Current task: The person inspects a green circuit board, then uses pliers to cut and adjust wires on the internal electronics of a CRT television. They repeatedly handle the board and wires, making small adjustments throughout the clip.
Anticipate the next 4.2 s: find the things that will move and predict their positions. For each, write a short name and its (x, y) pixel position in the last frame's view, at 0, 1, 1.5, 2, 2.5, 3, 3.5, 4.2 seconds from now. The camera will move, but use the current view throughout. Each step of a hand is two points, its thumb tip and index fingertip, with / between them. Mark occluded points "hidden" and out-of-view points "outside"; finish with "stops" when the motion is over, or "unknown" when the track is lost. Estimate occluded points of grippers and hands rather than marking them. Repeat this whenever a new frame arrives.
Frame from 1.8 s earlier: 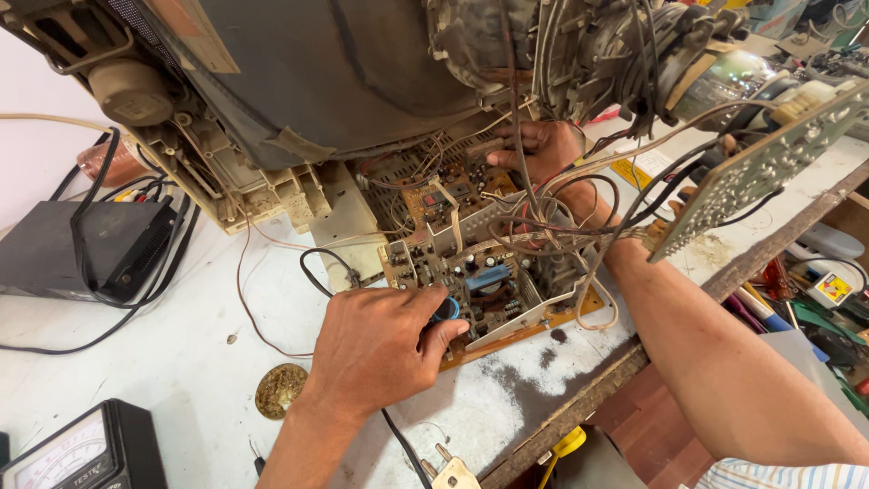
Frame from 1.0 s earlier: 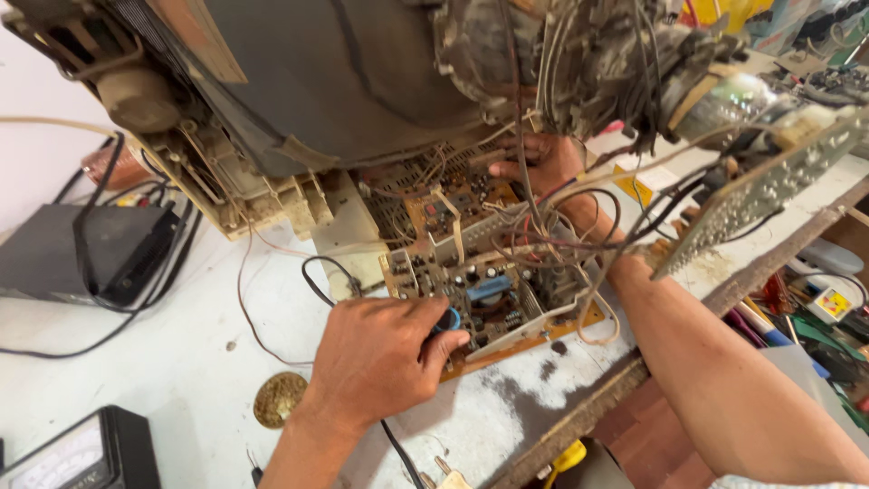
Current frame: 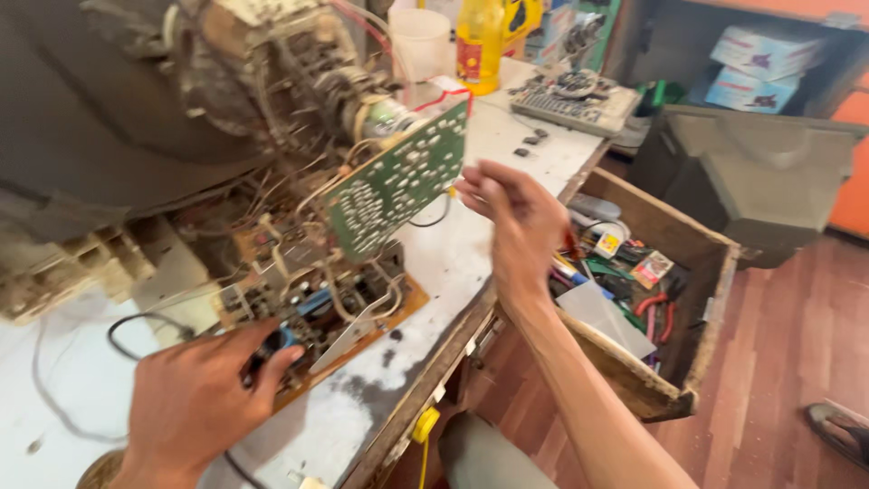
large main circuit board: (319, 292) (297, 299) (295, 305) (289, 299) stops
red-handled pliers: (660, 310) (634, 304) (653, 296) (600, 324) (484, 385) (432, 439) (403, 426) (403, 416)
left hand: (300, 348)/(273, 325) (267, 356)/(281, 325) (270, 361)/(292, 327) (293, 359)/(314, 324) (309, 362)/(329, 317) (302, 371)/(335, 316) (299, 370)/(334, 317) (301, 364)/(334, 318)
right hand: (494, 182)/(486, 170) (617, 300)/(632, 306) (629, 299)/(641, 301) unknown

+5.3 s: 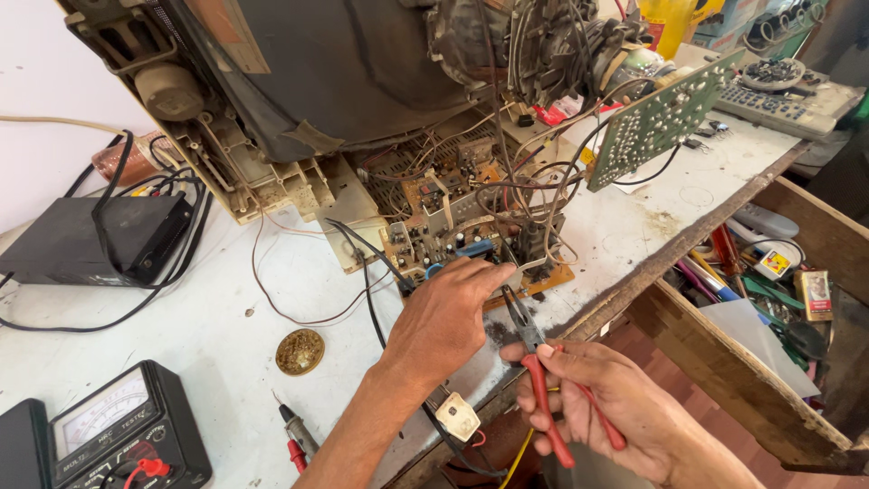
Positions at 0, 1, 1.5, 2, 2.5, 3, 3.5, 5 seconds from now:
red-handled pliers: (546, 374) (538, 368) (551, 380) (550, 371) (541, 326) (592, 233) (616, 247) (616, 247)
right hand: (548, 345)/(506, 354) (532, 346)/(513, 357) (555, 342)/(513, 359) (563, 335)/(512, 355) (550, 355)/(560, 326) (601, 251)/(603, 227) (513, 299)/(519, 290) (510, 303)/(511, 295)

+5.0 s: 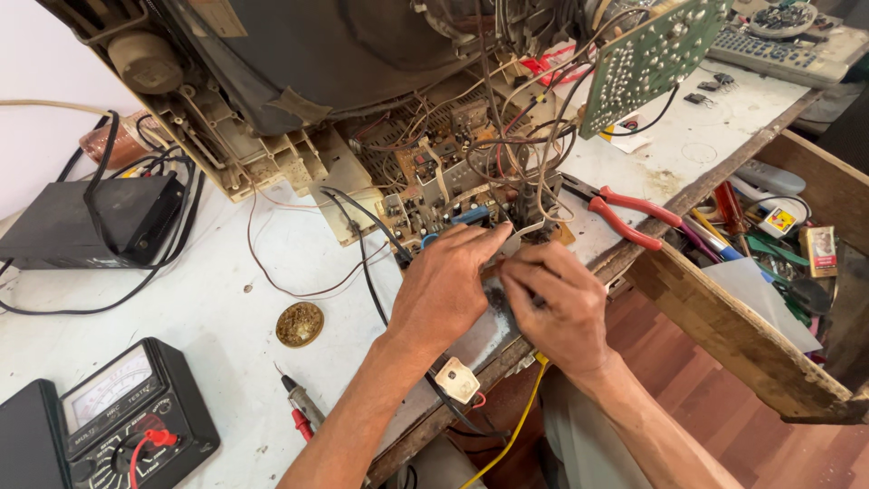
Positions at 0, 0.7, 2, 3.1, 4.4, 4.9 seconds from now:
left hand: (474, 273)/(504, 224) (474, 273)/(505, 224) (475, 270)/(507, 225) (477, 254)/(501, 245) (495, 260)/(516, 242) (497, 260)/(513, 244)

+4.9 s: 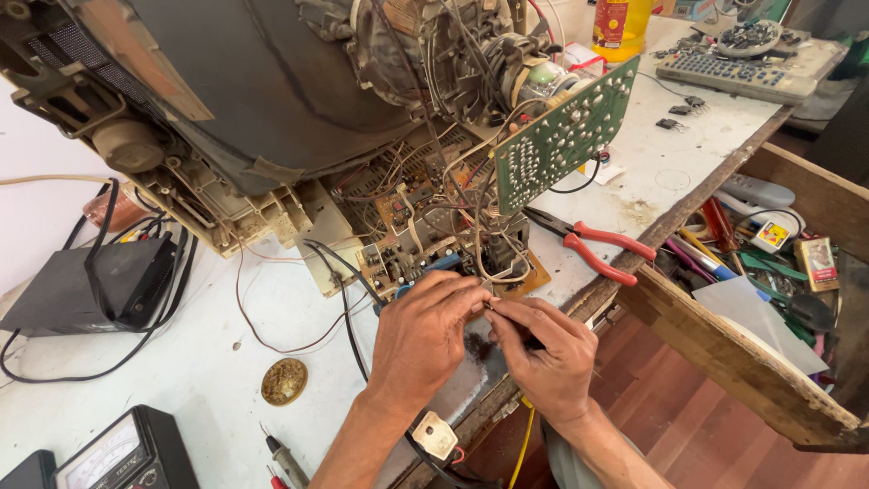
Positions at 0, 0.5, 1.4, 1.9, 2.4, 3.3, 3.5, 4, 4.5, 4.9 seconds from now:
large main circuit board: (448, 246) (447, 246) (446, 248) (447, 247) (449, 243) (443, 244) (442, 248) (443, 256) (439, 273) (446, 278)
left hand: (470, 308)/(484, 291) (468, 309)/(482, 289) (468, 310)/(482, 289) (471, 309)/(484, 290) (476, 312)/(485, 295) (465, 308)/(478, 255) (468, 307)/(478, 258) (482, 298)/(470, 296) (454, 307)/(445, 310) (452, 317)/(443, 317)
right hand: (495, 311)/(496, 300) (496, 310)/(496, 299) (493, 307)/(495, 298) (493, 301)/(498, 302) (498, 303)/(502, 308) (603, 216)/(611, 221) (603, 210)/(610, 201) (566, 227)/(559, 203) (554, 227)/(550, 212) (541, 232)/(537, 230)

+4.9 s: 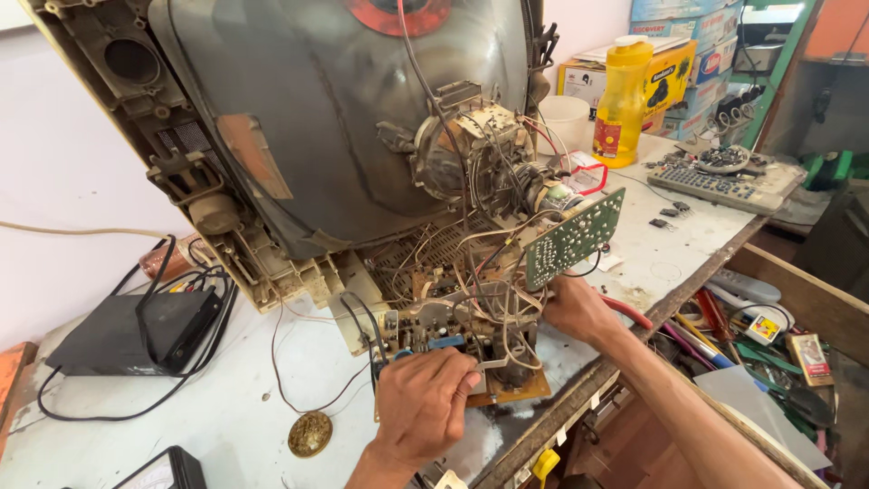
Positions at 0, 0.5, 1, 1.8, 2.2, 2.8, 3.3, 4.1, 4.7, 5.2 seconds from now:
large main circuit board: (464, 340) (463, 339) (461, 343) (540, 356) (548, 345) (518, 347) (511, 338) stops
left hand: (475, 372)/(466, 372) (472, 372)/(466, 374) (467, 387)/(462, 388) (454, 377)/(453, 379) (417, 355)/(414, 361) (411, 332)/(415, 335) (406, 328)/(423, 325) (411, 328)/(428, 329) (410, 328)/(421, 341) (411, 328)/(428, 340)
right hand: (548, 304)/(544, 301) (527, 260)/(515, 254) (505, 252)/(509, 245) (627, 246)/(630, 229) (655, 237)/(660, 223) (599, 230)/(591, 236) (591, 211)/(584, 221) (547, 477)/(562, 470) outside (553, 470)/(569, 468)

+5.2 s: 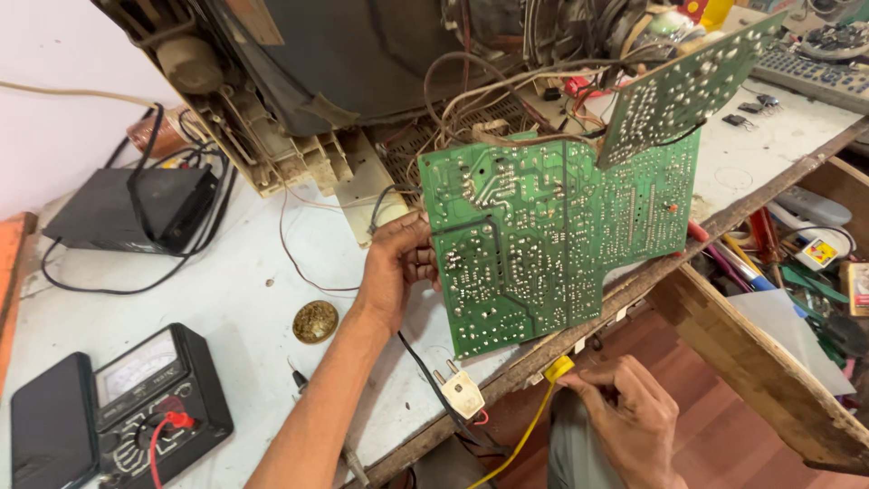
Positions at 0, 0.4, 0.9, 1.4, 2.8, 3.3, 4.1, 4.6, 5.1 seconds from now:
large main circuit board: (550, 231) (543, 234) (543, 235) (540, 240) (523, 224) (525, 231) (491, 236) (484, 235) (468, 230)
translucent plastic sheet: (783, 333) (783, 333) (783, 333) (783, 333) (783, 333) (783, 333) (783, 333) (829, 307) (818, 303)
left hand: (425, 218)/(445, 233) (421, 215)/(444, 229) (420, 217)/(446, 232) (410, 225)/(434, 235) (404, 230)/(430, 237) (405, 226)/(434, 228) (388, 233)/(403, 236) (379, 234)/(399, 231) (372, 234)/(392, 233)
right hand: (570, 376)/(588, 376) (564, 381)/(588, 386) (679, 278)/(679, 299) (689, 154)/(687, 197) (675, 140)/(674, 195) (691, 257)/(691, 256) outside (821, 333)/(784, 298) (787, 359)/(772, 332)

